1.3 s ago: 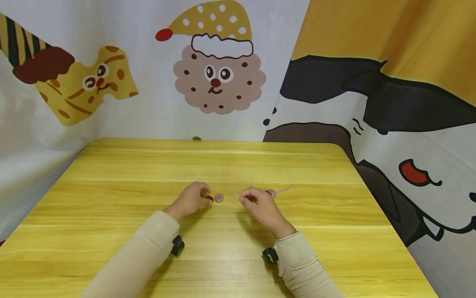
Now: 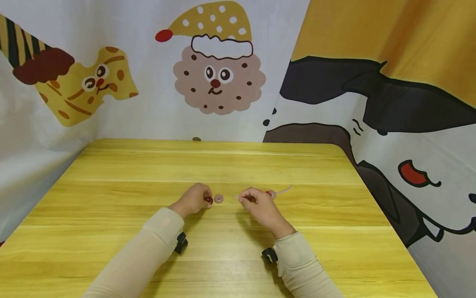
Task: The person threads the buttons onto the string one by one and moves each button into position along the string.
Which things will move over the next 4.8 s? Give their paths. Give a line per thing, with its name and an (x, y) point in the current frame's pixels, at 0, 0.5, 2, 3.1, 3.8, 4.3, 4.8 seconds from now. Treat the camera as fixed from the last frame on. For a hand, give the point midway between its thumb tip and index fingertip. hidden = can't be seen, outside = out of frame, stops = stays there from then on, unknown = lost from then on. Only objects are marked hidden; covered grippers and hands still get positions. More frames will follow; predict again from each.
dark red button: (209, 200) (209, 200) (218, 189) (232, 192) (235, 194) stops
left hand: (211, 204) (211, 203) (221, 192) (235, 193) (238, 196) stops

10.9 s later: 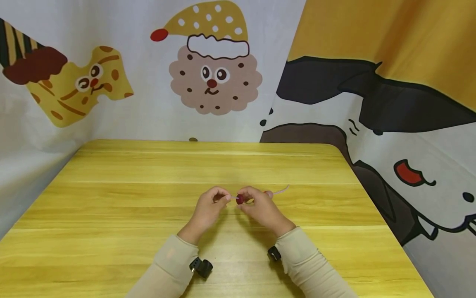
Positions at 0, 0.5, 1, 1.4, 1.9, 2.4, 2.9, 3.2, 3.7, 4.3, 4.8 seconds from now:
dark red button: (239, 199) (243, 199) (248, 198) (252, 197) (257, 197) (259, 196) stops
right hand: (239, 201) (242, 201) (247, 201) (252, 200) (257, 201) (259, 199) stops

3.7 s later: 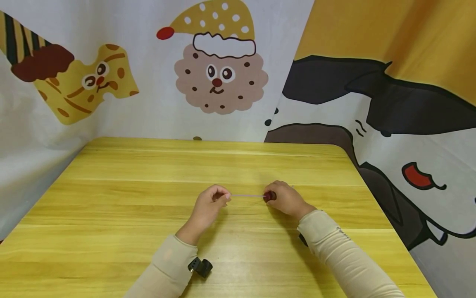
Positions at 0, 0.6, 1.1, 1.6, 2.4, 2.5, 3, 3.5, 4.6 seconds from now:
right hand: (268, 199) (268, 200) (267, 199) (255, 197) (237, 201) (237, 202) (234, 202) (235, 201) (239, 201)

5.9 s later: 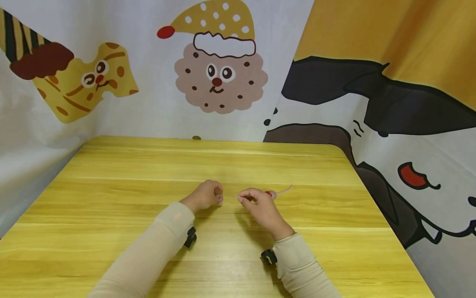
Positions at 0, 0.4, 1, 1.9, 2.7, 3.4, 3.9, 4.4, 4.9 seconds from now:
pale pink button: (219, 199) (219, 199) (219, 198) (220, 194) (225, 189) (230, 192) (234, 194) stops
left hand: (223, 199) (222, 201) (222, 201) (223, 194) (229, 191) (233, 195) (236, 195) stops

